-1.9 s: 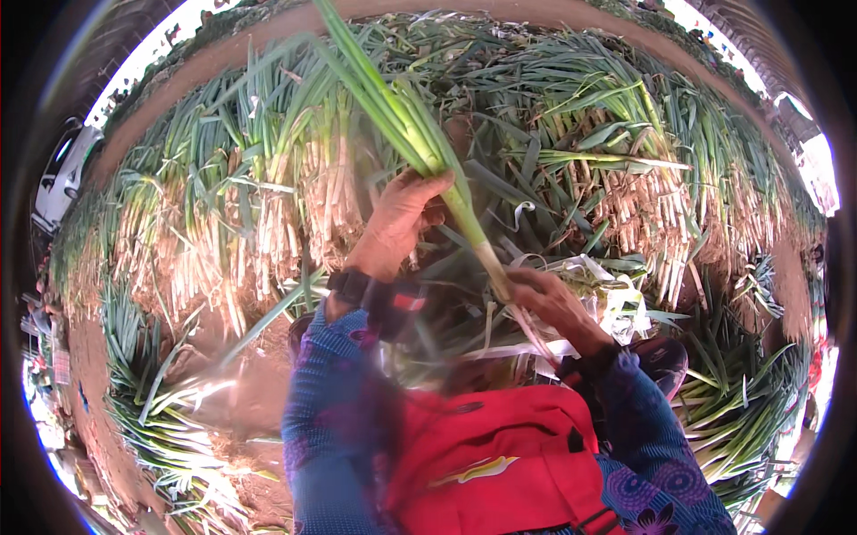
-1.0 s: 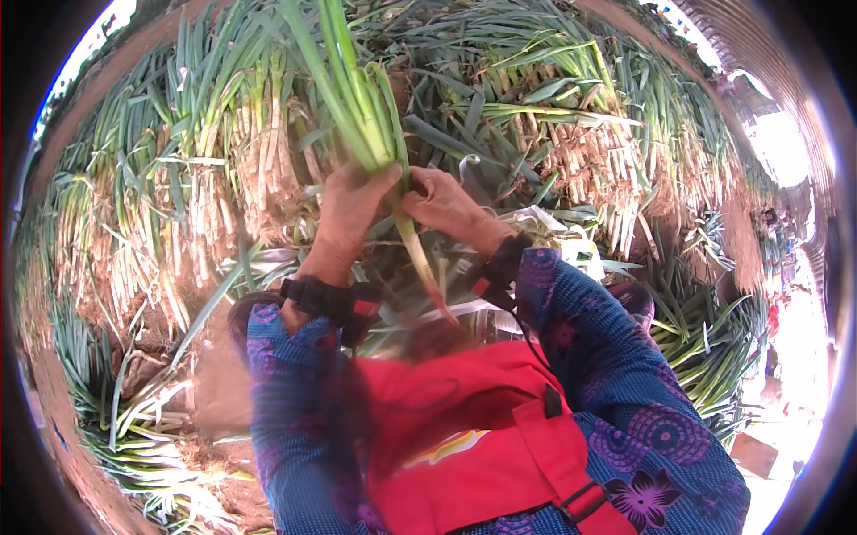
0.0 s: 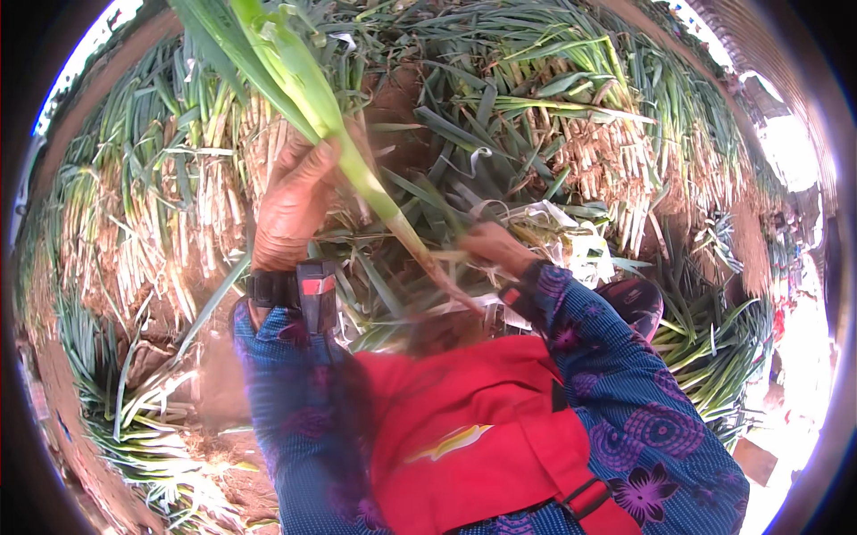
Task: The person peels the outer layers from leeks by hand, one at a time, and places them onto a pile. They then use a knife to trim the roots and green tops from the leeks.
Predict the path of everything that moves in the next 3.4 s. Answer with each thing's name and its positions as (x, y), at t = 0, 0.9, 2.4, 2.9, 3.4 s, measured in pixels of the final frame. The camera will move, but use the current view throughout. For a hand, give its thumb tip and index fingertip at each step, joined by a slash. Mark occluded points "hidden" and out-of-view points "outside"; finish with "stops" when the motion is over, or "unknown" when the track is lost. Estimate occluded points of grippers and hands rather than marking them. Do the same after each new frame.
leek: (362, 181) (393, 203) (302, 175) (325, 200) (318, 204)
left hand: (339, 137)/(361, 126) (382, 149)/(374, 149) (240, 175)/(232, 156) (215, 188)/(217, 187) (243, 185)/(242, 185)
right hand: (471, 246)/(473, 250) (421, 234)/(414, 226) (521, 192)/(522, 187) (654, 223)/(648, 225) (531, 195)/(523, 181)

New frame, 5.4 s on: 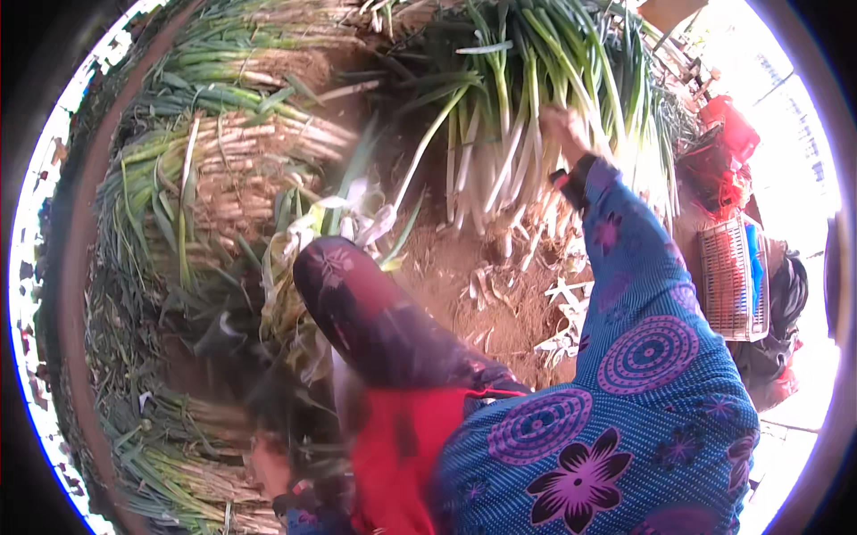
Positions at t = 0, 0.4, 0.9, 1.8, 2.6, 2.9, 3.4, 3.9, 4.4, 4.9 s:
long knife: hidden (404, 300) (450, 268) (539, 207) (231, 485) (241, 492) (227, 483) (178, 387) (164, 451) (162, 450)
left hand: (270, 433)/(270, 431) (287, 460)/(288, 457) (313, 461)/(320, 458) (314, 464)/(311, 459) outside outside/(266, 534) (249, 503)/(253, 500) (248, 511)/(248, 508) (229, 477)/(221, 486) (230, 475)/(223, 484)
right hand: (552, 107)/(550, 104) (473, 345)/(473, 347) (418, 314)/(424, 305) (532, 231)/(532, 226) (258, 483)/(269, 484) (262, 486)/(274, 488) (256, 485)/(260, 481) (203, 410)/(210, 409) (175, 451)/(185, 458) (174, 450)/(182, 457)

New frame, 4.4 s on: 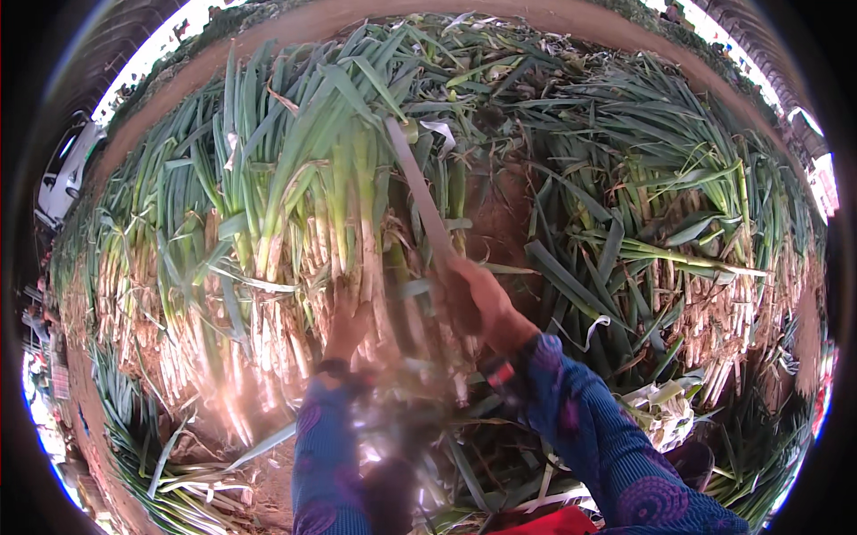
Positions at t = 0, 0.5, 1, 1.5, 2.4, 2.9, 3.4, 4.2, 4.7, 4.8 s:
long knife: (427, 207) (407, 185) (400, 163) (575, 300) (569, 363) (545, 352) (557, 346) (541, 345) (383, 384) (355, 393)
pale binding strip: (264, 285) (264, 285) (264, 285) (264, 285) (264, 285) (264, 285) (264, 285) (269, 300) (263, 326) (265, 325)
left hand: (366, 304)/(340, 277) (373, 309)/(344, 283) (375, 307)/(347, 281) (356, 296)/(349, 277) (185, 351)/(169, 349) (177, 401)/(185, 401) (257, 303)/(257, 290) (264, 313)/(261, 306) (264, 340)/(263, 337) (264, 336)/(262, 334)
right hand: (452, 254)/(438, 274) (426, 226)/(414, 241) (407, 192)/(408, 205) (601, 358)/(591, 365) (588, 427)/(576, 435) (567, 427)/(560, 433) (569, 431)/(567, 433) (560, 440)/(558, 441) (457, 457)/(452, 449) (429, 458)/(425, 448)

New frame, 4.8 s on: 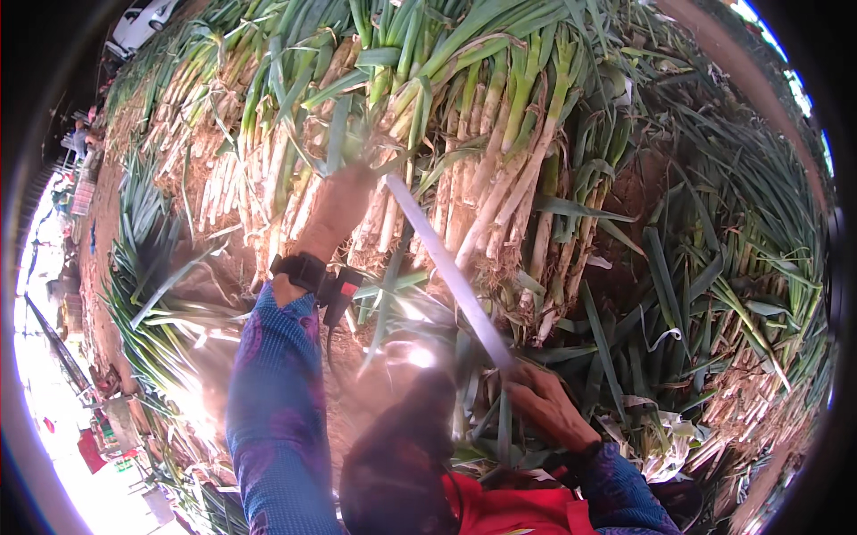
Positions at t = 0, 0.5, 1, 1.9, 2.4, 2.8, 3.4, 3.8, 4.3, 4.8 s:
long knife: (457, 284) (521, 215) (520, 284) (453, 272) (450, 260) (637, 253) (456, 273) (462, 250) (540, 260) (551, 240)
pale binding strip: (382, 166) hidden hidden (397, 162) (401, 159) (400, 158) (398, 156) (410, 162) (320, 151) (195, 277)
left hand: (374, 178)/(367, 175) (305, 246)/(304, 240) (224, 258)/(224, 248) (383, 173)/(381, 152) (393, 174)/(391, 152) (379, 173)/(389, 149) (380, 153)/(385, 155) (396, 164)/(403, 156) (352, 159)/(353, 157) (198, 310)/(205, 310)
right hand: (514, 388)/(506, 375) (539, 334)/(532, 326) (552, 389)/(543, 387) (491, 371)/(483, 369) (484, 345)/(480, 346) (627, 347)/(623, 343) (499, 374)/(492, 375) (493, 340)/(488, 342) (560, 397)/(555, 389) (554, 388)/(550, 381)

